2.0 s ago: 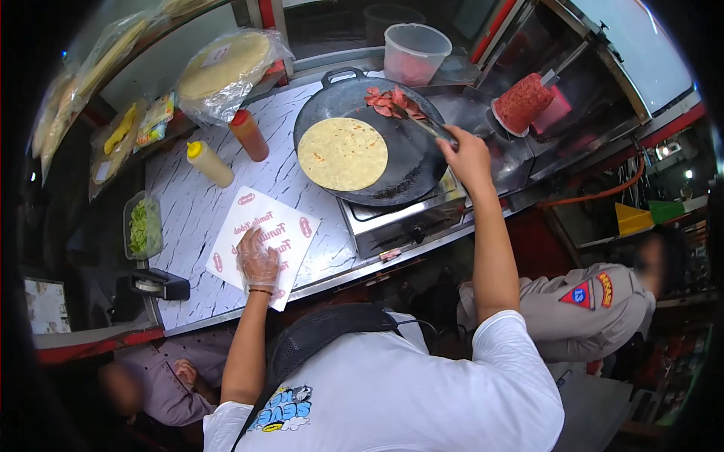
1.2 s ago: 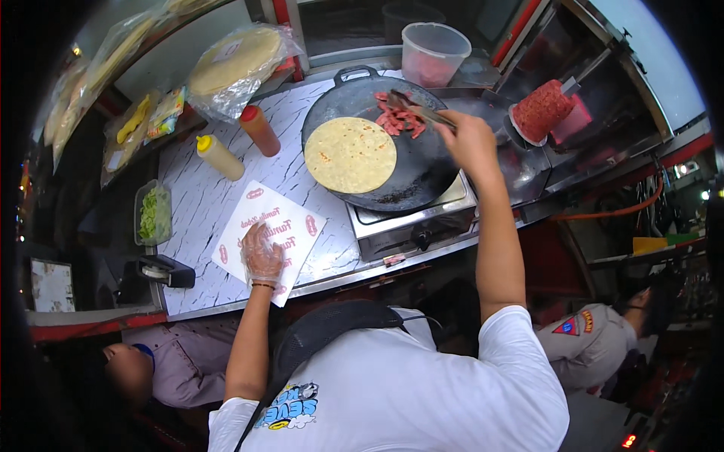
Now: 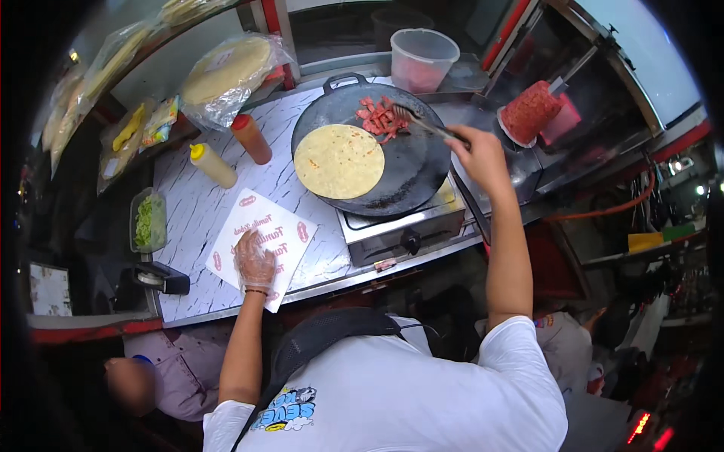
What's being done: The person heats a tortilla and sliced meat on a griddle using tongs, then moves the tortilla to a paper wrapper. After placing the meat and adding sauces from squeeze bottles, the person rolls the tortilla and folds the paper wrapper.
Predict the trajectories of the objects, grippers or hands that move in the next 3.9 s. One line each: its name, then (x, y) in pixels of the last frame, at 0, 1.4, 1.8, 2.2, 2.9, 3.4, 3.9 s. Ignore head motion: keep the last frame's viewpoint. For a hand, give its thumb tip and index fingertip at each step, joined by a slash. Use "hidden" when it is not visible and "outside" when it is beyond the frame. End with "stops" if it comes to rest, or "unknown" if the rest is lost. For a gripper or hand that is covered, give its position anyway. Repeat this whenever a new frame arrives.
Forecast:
metal tongs: (430, 127) (418, 142) (455, 167) (349, 177) (299, 261) (299, 276) (304, 271)
tortilla: (338, 162) (338, 162) (338, 162) (314, 162) (261, 258) stops
left hand: (266, 253)/(255, 232) (263, 254)/(253, 233) (268, 254)/(257, 234) (272, 247)/(260, 228) (194, 216)/(189, 204) (135, 210)/(138, 210) (190, 218)/(192, 213)
right hand: (444, 141)/(448, 128) (443, 157)/(441, 140) (482, 184)/(470, 162) (388, 198)/(379, 177) (320, 282)/(323, 265) (321, 300)/(325, 283) (334, 291)/(333, 271)

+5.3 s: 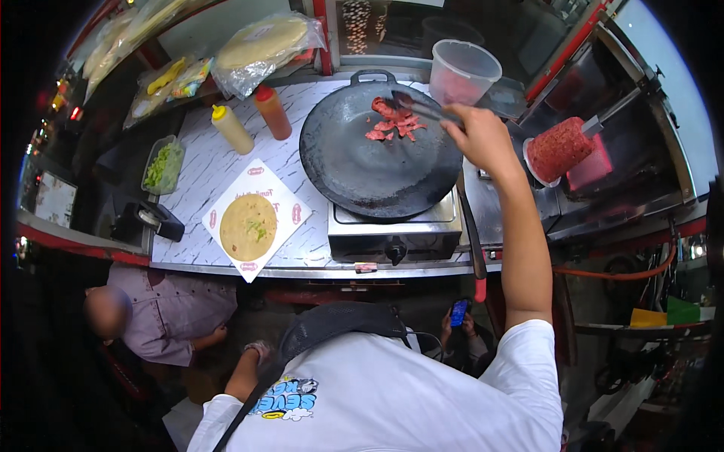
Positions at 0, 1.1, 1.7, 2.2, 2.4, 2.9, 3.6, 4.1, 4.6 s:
metal tongs: (428, 110) (468, 186) (465, 151) (464, 157) (464, 162) (472, 162) (395, 141) (411, 110) (280, 234)
sliced red meat: (394, 121) (389, 122) (389, 122) (389, 122) (389, 122) (389, 122) (365, 127) (360, 91) (256, 230)
left hand: (267, 344)/(268, 342) (272, 321)/(273, 322) (275, 318)/(276, 321) (282, 328)/(281, 328) (284, 326)/(282, 327) (280, 326)/(278, 325) (258, 326)/(257, 326) (224, 306)/(232, 306) (246, 228)/(246, 212)
right hand: (445, 124)/(447, 112) (468, 198)/(473, 183) (483, 180)/(488, 166) (486, 187)/(488, 171) (486, 193)/(488, 177) (495, 191)/(495, 177) (427, 171)/(422, 154) (450, 151)/(434, 121) (302, 256)/(298, 241)

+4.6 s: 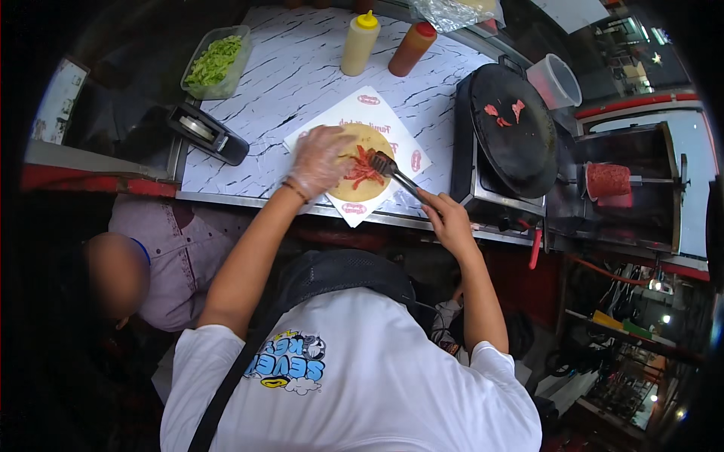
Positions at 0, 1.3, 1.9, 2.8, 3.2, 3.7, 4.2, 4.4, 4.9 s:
metal tongs: (400, 179) (510, 153) (404, 171) (430, 147) (441, 151) (528, 131) (388, 189) (425, 163) (487, 2)
left hand: (345, 161)/(349, 143) (308, 163)/(309, 155) (335, 173)/(330, 150) (314, 168)/(312, 147) (329, 182)/(333, 161) (320, 174)/(319, 165) (324, 172)/(325, 156) (329, 173)/(329, 156) (310, 166)/(311, 140)
right hand: (427, 207)/(423, 191) (507, 177)/(511, 165) (427, 203)/(429, 179) (449, 190)/(450, 171) (463, 196)/(469, 172) (528, 152)/(533, 145) (410, 215)/(408, 193) (449, 203)/(453, 177) (478, 15)/(492, 4)

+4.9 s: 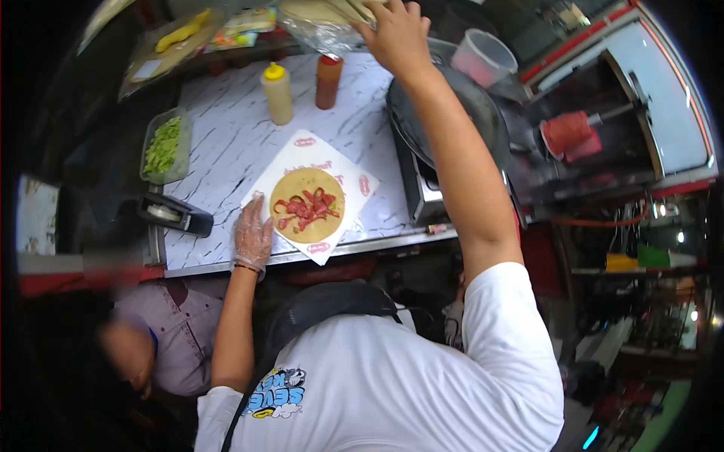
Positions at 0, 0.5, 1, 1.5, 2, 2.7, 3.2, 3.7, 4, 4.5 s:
metal tongs: (360, 11) (347, 12) (334, 12) (321, 13) stops
red sauce squeeze bottle: (328, 81) (328, 81) (328, 81) (328, 81) (320, 158) (351, 157) (338, 82) (323, 88) stops
yellow-capped mayonnaise bottle: (277, 94) (277, 94) (277, 94) (277, 94) (277, 94) (277, 94) (277, 94) (264, 94) (354, 145) (401, 138)
right hand: (361, 26)/(371, 8) (475, 228)/(481, 215) (471, 216)/(470, 218) (319, 111)/(349, 90) (352, 153)/(360, 124) (353, 146)/(362, 133) (357, 83)/(334, 87) (268, 118)/(280, 100) (356, 132)/(370, 101) (392, 160)/(404, 125)

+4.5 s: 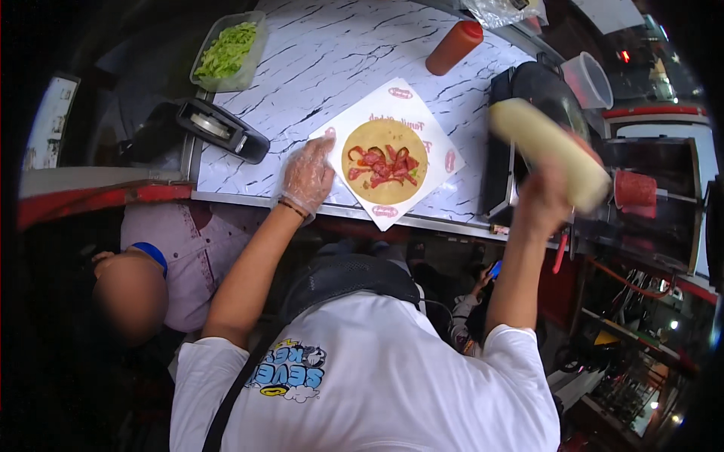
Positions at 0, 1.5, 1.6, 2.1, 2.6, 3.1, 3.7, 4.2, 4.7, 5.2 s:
tortilla: (385, 162) (385, 162) (385, 162) (385, 162) (385, 162) (385, 162) (390, 161) (390, 153) (403, 147) (403, 162)
sliced red meat: (384, 166) (384, 166) (384, 166) (384, 166) (384, 166) (384, 166) (384, 166) (397, 149) hidden hidden
yellow-capped mayonnaise bottle: (549, 153) (457, 160) (473, 146) (427, 151) (457, 164) (484, 178) (412, 91) (397, 34) (398, 41) (398, 41)
left hand: (325, 167)/(332, 143) (327, 167)/(333, 145) (328, 167)/(333, 145) (330, 166)/(332, 154) (338, 165)/(342, 157) (337, 158)/(344, 158) (350, 172)/(358, 159) (370, 160)/(369, 154) (384, 152)/(393, 144) (388, 153)/(395, 152)
right hand: (518, 162)/(538, 133) (475, 152)/(493, 132) (479, 145)/(498, 125) (438, 141)/(457, 117) (465, 153)/(483, 131) (474, 172)/(495, 153) (432, 60)/(419, 59) (420, 26)/(397, 33) (404, 101)/(410, 101) (421, 117)/(425, 103)

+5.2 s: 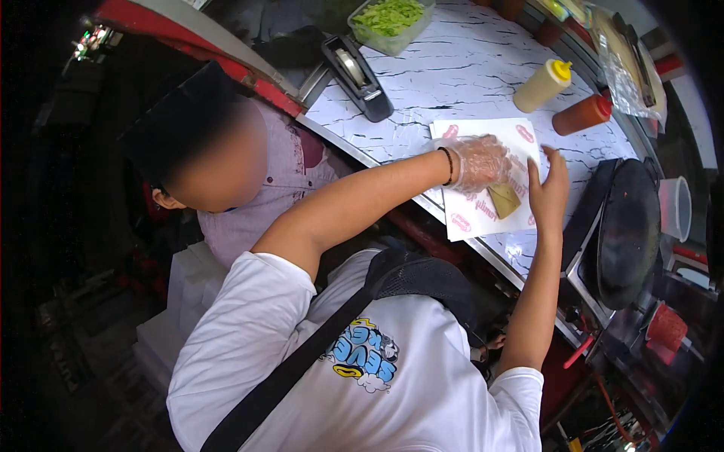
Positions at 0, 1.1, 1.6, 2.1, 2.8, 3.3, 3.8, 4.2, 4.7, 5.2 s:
tortilla: (500, 192) (478, 207) (477, 196) (484, 197) hidden hidden hidden hidden hidden hidden
printed paper wrapper: (489, 179) (489, 179) (489, 179) (489, 179) (492, 173) (503, 171) (499, 171) (503, 177) (509, 155) (516, 145)
left hand: (491, 178)/(496, 180) (443, 207)/(462, 202) (457, 206)/(466, 202) (463, 203)/(467, 198) (480, 187)/(479, 179) (488, 160)/(491, 151) (445, 124)/(444, 149) (461, 154)/(460, 145) (468, 131)/(469, 128) (477, 117)/(476, 114)
right hand: (534, 162)/(542, 152) (465, 236)/(468, 227) (482, 222)/(487, 213) (486, 219)/(488, 215) (505, 182)/(514, 173) (493, 188)/(496, 167) (483, 175)/(475, 147) (482, 179)/(473, 154) (502, 161)/(503, 145) (501, 203)/(509, 186)

